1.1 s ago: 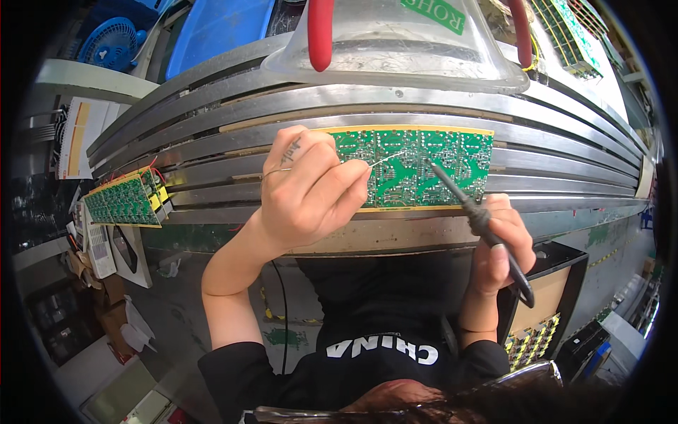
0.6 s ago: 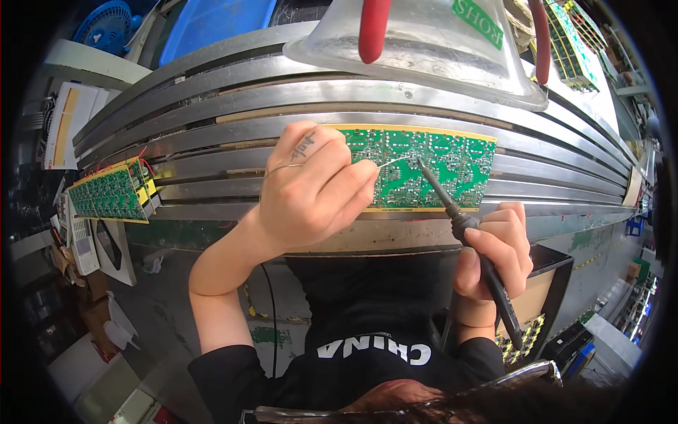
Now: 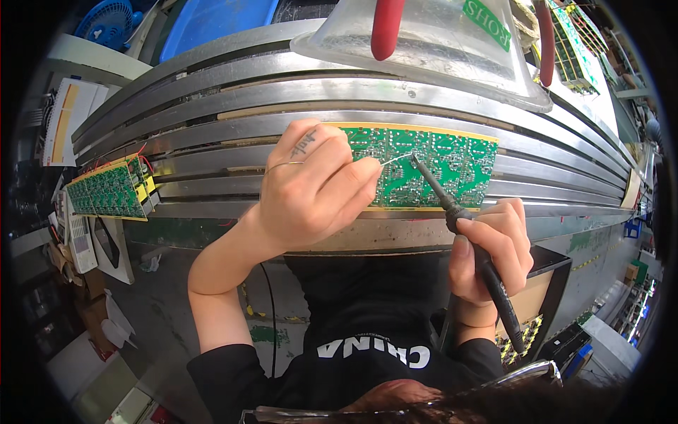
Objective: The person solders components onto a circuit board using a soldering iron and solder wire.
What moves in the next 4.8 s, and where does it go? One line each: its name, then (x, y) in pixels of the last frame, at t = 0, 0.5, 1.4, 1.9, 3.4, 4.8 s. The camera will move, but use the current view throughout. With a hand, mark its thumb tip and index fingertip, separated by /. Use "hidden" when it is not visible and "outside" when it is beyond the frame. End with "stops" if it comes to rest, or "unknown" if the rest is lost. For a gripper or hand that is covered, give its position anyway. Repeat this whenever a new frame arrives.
black soldering iron: (464, 227) (463, 226) (571, 111) (459, 234) (450, 235) (485, 234)
thin solder wire: (383, 163) (381, 163) (374, 161) (383, 165) (374, 152) (373, 149)
left hand: (363, 168)/(368, 168) (363, 167)/(367, 167) (353, 165)/(360, 165) (366, 170)/(373, 169) (340, 164)/(356, 154) (344, 160)/(358, 151)
right hand: (454, 239)/(456, 227) (452, 239)/(456, 229) (565, 106)/(564, 81) (452, 258)/(456, 232) (437, 246)/(444, 230) (476, 250)/(486, 227)

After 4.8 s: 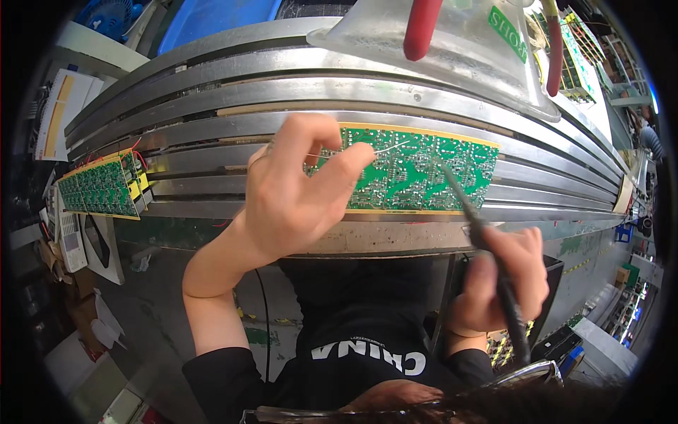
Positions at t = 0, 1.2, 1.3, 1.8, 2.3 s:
black soldering iron: (485, 240) (429, 246) (427, 244) (410, 250) (578, 183)
thin solder wire: (376, 153) (364, 152) stops
right hand: (477, 255)/(486, 233) (410, 267)/(417, 248) (408, 264)/(415, 245) (398, 269)/(404, 249) (564, 213)/(579, 172)

